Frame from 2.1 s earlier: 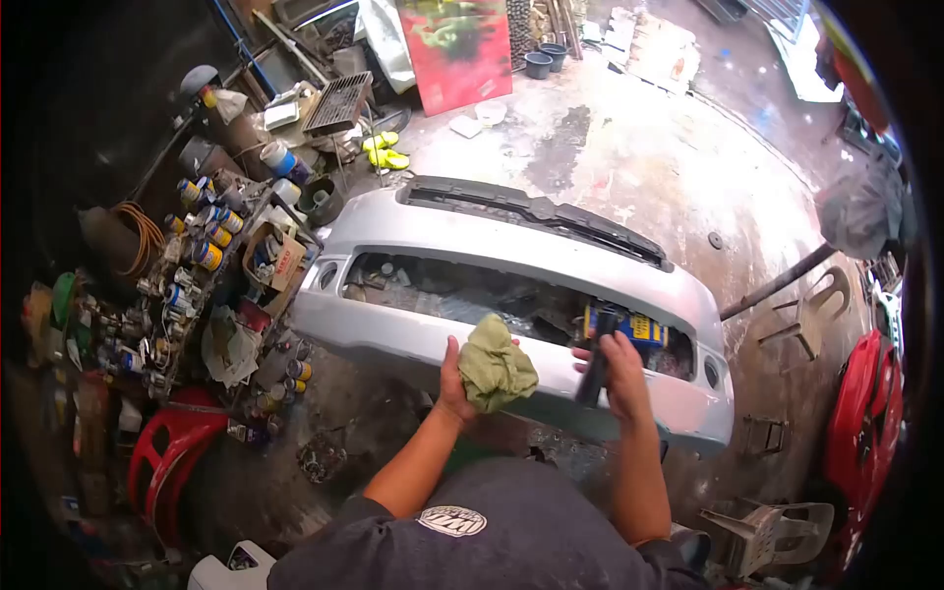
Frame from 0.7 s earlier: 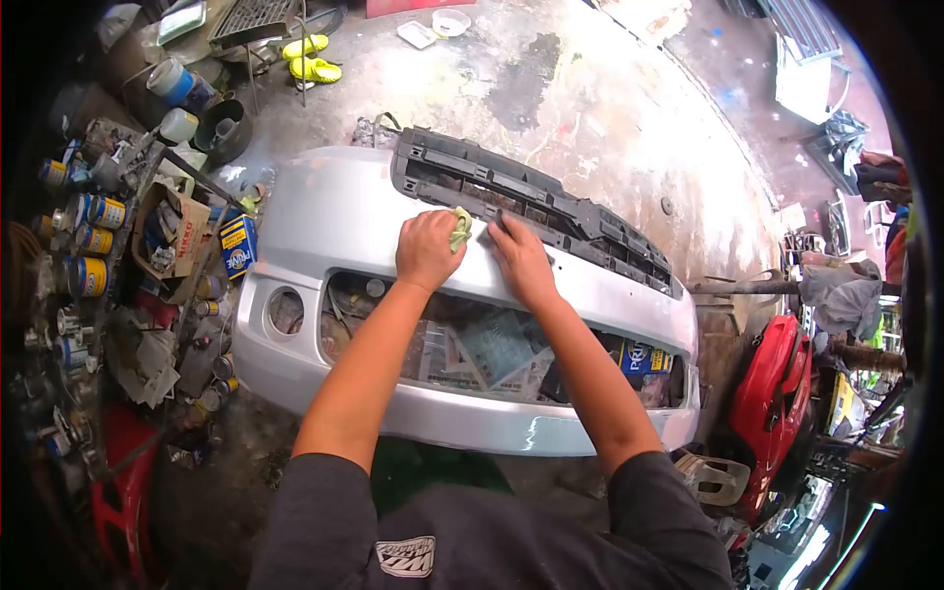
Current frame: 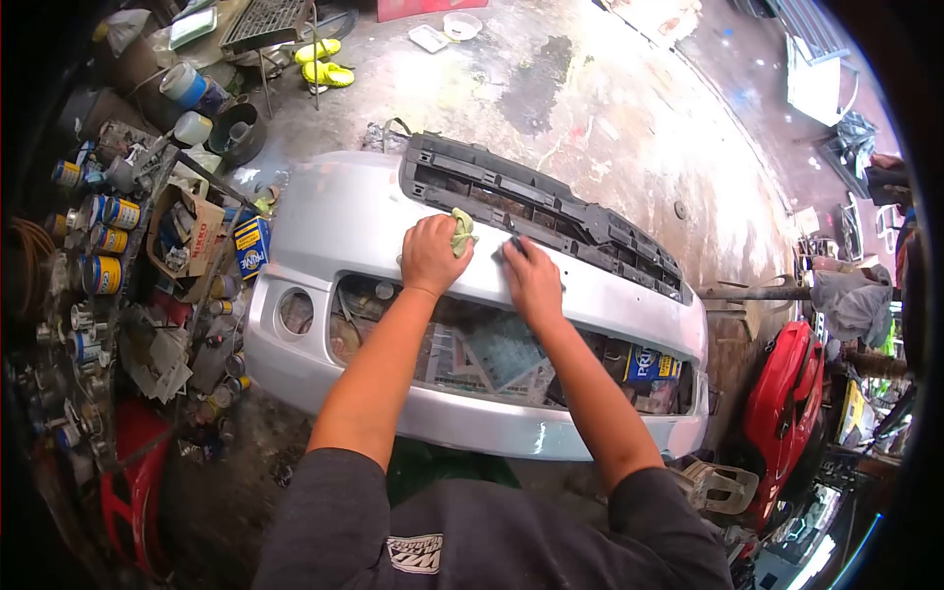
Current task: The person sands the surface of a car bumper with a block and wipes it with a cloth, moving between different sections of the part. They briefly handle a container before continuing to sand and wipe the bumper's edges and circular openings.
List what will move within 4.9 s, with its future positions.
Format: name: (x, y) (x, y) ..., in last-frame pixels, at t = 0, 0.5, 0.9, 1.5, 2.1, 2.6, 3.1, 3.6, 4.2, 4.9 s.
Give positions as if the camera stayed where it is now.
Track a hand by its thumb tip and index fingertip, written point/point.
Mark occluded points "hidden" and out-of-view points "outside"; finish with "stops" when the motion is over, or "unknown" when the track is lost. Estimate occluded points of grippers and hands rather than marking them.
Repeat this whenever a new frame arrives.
light green cloth: (460, 233) (458, 230) (459, 231) (460, 232) (459, 233) (413, 215) (411, 213) (410, 218) (367, 198) (365, 201)
black sanding block: (524, 254) (519, 238) (515, 235) (502, 267) (512, 257) (510, 246) (533, 253) (464, 246) (463, 259) (423, 205)
left hand: (467, 241)/(452, 226) (467, 243)/(453, 227) (467, 241)/(452, 227) (467, 241)/(453, 225) (466, 243)/(453, 226) (420, 226)/(406, 205) (417, 224)/(404, 201) (417, 230)/(403, 205) (375, 211)/(366, 187) (378, 213)/(361, 188)
right hand: (506, 265)/(506, 242) (508, 255)/(507, 230) (499, 250)/(497, 226) (497, 281)/(500, 257) (509, 262)/(520, 248) (501, 254)/(516, 241) (519, 253)/(532, 246) (456, 255)/(466, 242) (454, 274)/(452, 248) (430, 215)/(416, 203)

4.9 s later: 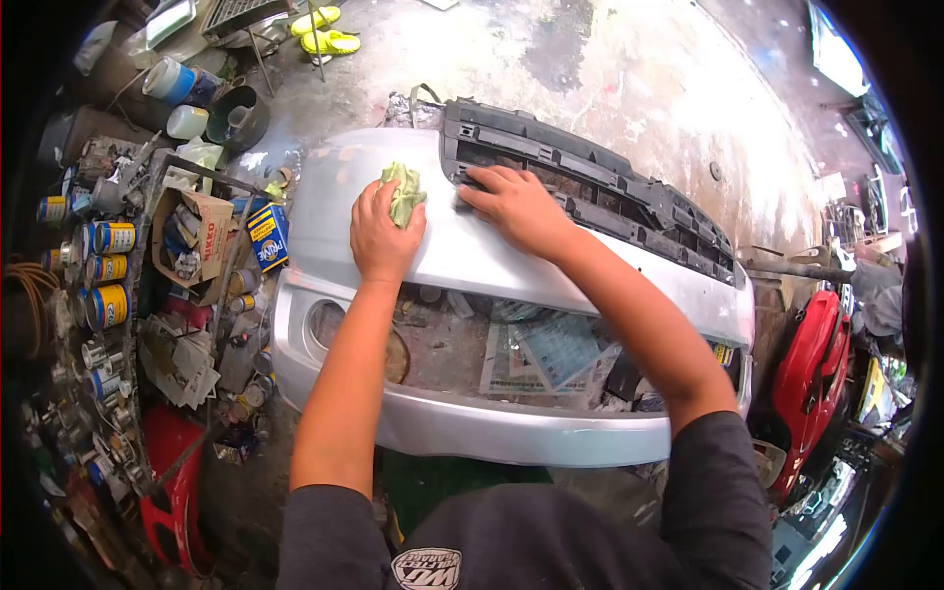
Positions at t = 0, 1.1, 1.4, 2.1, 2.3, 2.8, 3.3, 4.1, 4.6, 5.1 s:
light green cloth: (401, 193) (402, 193) (403, 192) (426, 193) (558, 232) (423, 175) (375, 163) (377, 161) (374, 160) (376, 174)
black sanding block: (478, 198) (495, 190) (475, 187) (590, 248) (609, 266) (507, 208) (473, 182) (477, 193) (444, 203) (419, 145)
left hand: (419, 208)/(394, 179) (416, 208)/(396, 179) (416, 211)/(395, 182) (432, 210)/(434, 182) (556, 251)/(568, 227) (427, 192)/(422, 165) (382, 179)/(373, 155) (383, 178)/(372, 154) (383, 176)/(370, 152) (391, 189)/(373, 169)
right hand: (487, 210)/(468, 195) (496, 206)/(485, 190) (482, 208)/(471, 192) (581, 266)/(575, 240) (598, 282)/(603, 254) (484, 209)/(493, 193) (451, 178)/(468, 170) (464, 181)/(480, 178) (429, 221)/(424, 192) (425, 163)/(414, 140)

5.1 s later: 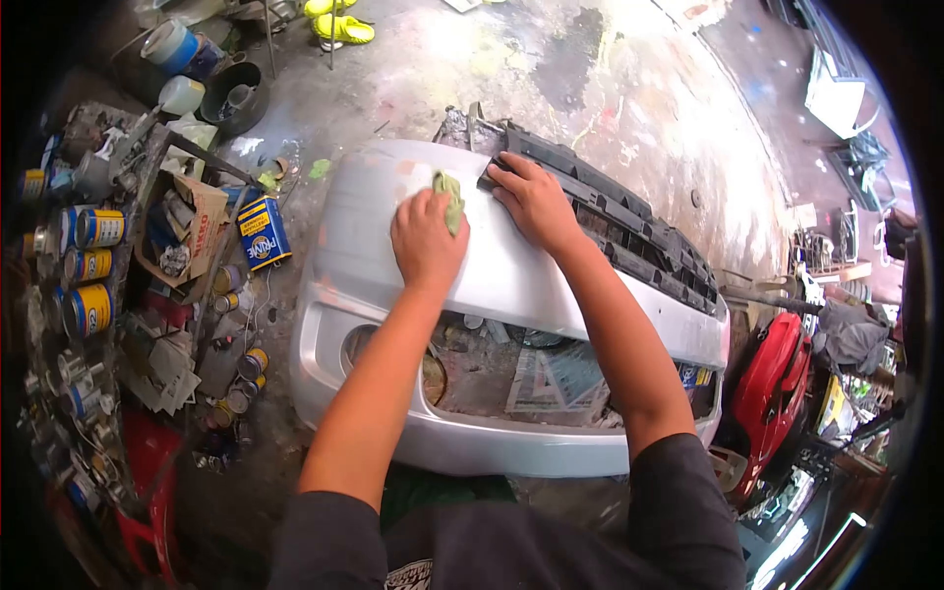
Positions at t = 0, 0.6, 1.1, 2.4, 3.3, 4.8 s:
light green cloth: (448, 201) (452, 218) (453, 216) (453, 218) (454, 219) (622, 313)
black sanding block: (500, 180) (519, 214) (507, 188) (507, 207) (523, 206) (536, 323)
left hand: (462, 220)/(447, 195) (467, 232)/(448, 211) (466, 233)/(449, 212) (462, 235)/(450, 213) (463, 233)/(449, 211) (551, 326)/(513, 290)
right hand: (503, 199)/(495, 174) (518, 235)/(506, 212) (510, 210)/(499, 188) (511, 224)/(502, 204) (527, 223)/(515, 204) (566, 335)/(578, 288)

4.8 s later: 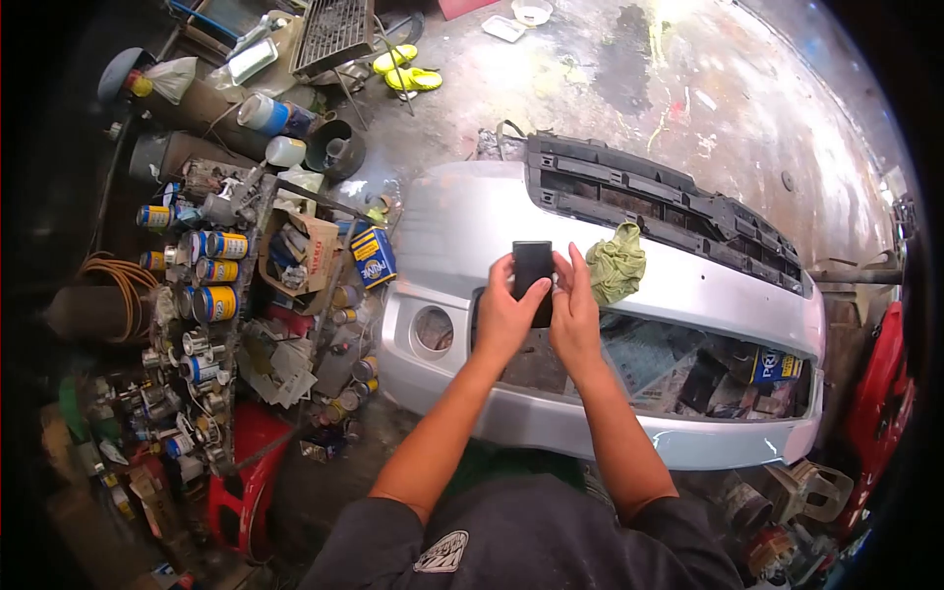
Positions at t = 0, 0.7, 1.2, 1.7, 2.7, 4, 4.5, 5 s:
light green cloth: (617, 264) (555, 232) (572, 223) stops
black sanding block: (533, 280) (444, 237) (443, 205) (440, 178) (447, 187) (448, 203) (458, 196) (477, 190)
left hand: (546, 281)/(516, 256) (456, 246)/(446, 222) (457, 210)/(446, 193) (452, 185)/(441, 175) (459, 187)/(448, 176) (457, 199)/(444, 191) (467, 193)/(459, 187) (491, 191)/(481, 178)
right hand: (561, 289)/(566, 245) (538, 260)/(546, 243) (554, 233)/(569, 221) stops

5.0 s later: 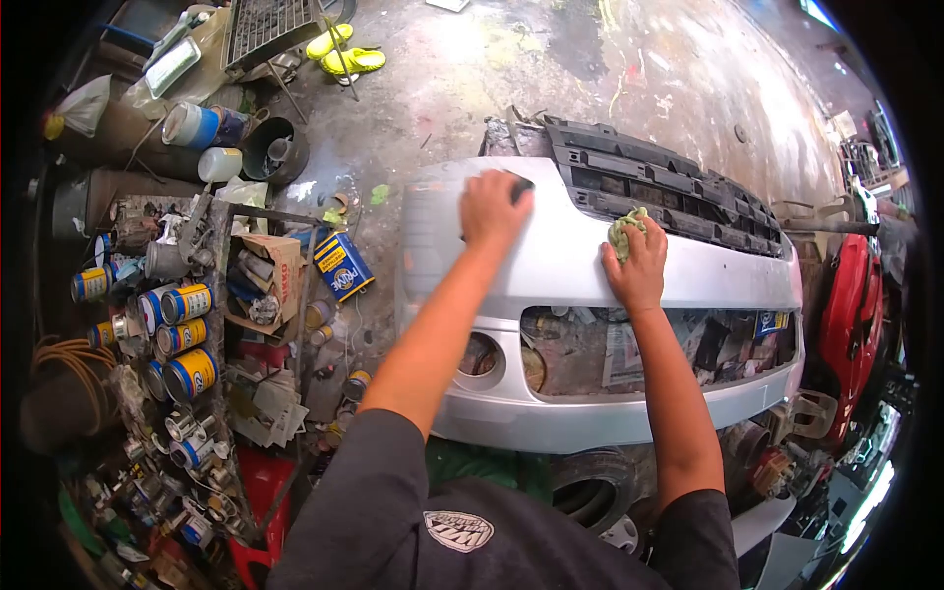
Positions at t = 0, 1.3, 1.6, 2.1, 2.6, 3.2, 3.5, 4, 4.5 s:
black sanding block: (510, 196) (495, 197) (512, 201) (487, 176) (437, 180) (511, 175) (468, 170) (476, 169) (446, 168)
left hand: (528, 197)/(514, 182) (505, 192)/(486, 184) (527, 199)/(510, 189) (501, 178)/(487, 170) (450, 181)/(438, 175) (516, 182)/(511, 164) (484, 177)/(475, 164) (486, 178)/(483, 160) (454, 179)/(461, 163)

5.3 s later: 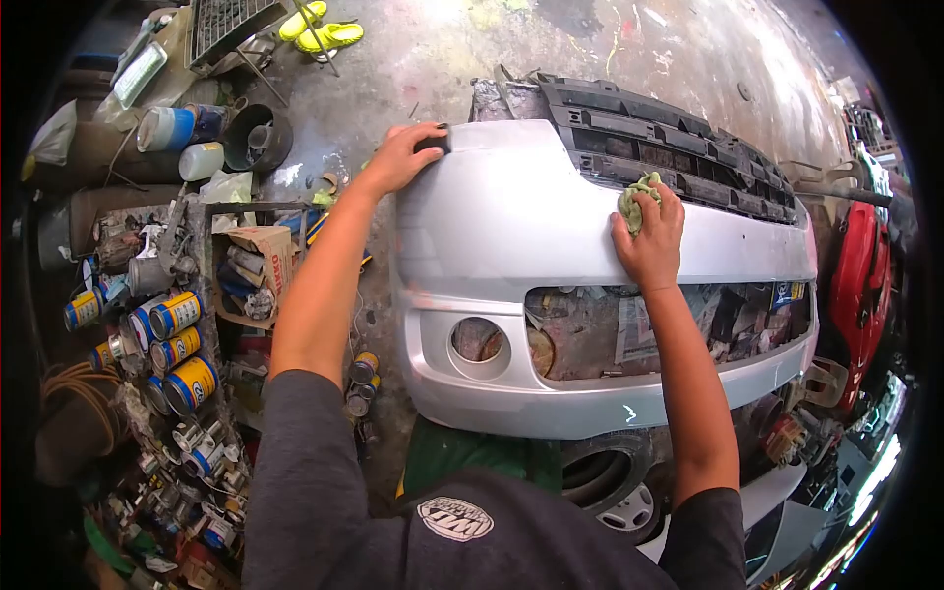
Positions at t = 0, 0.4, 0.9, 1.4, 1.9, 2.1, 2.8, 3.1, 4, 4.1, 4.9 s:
light green cloth: (637, 201) (637, 201) (638, 200) (638, 201) (637, 201) (637, 201) (637, 201) (637, 201) (500, 133) (501, 133) (627, 193)
black sanding block: (431, 143) (426, 145) (432, 153) (448, 155) (475, 164) (415, 158) (399, 170) (405, 174) (439, 197) (435, 185) (404, 160)
left hand: (439, 153)/(443, 134) (432, 155)/(435, 137) (446, 152)/(436, 137) (463, 153)/(448, 141) (492, 158)/(474, 146) (435, 150)/(419, 146) (411, 154)/(389, 156) (419, 163)/(396, 157) (451, 191)/(427, 180) (450, 179)/(425, 170) (415, 148)/(398, 148)
right hand: (619, 216)/(637, 196) (619, 216)/(636, 196) (619, 215)/(638, 195) (620, 215)/(638, 195) (620, 215)/(638, 193) (620, 216)/(638, 194) (620, 216)/(636, 195) (621, 215)/(637, 194) (492, 171)/(492, 163) (499, 177)/(498, 167) (616, 214)/(623, 192)

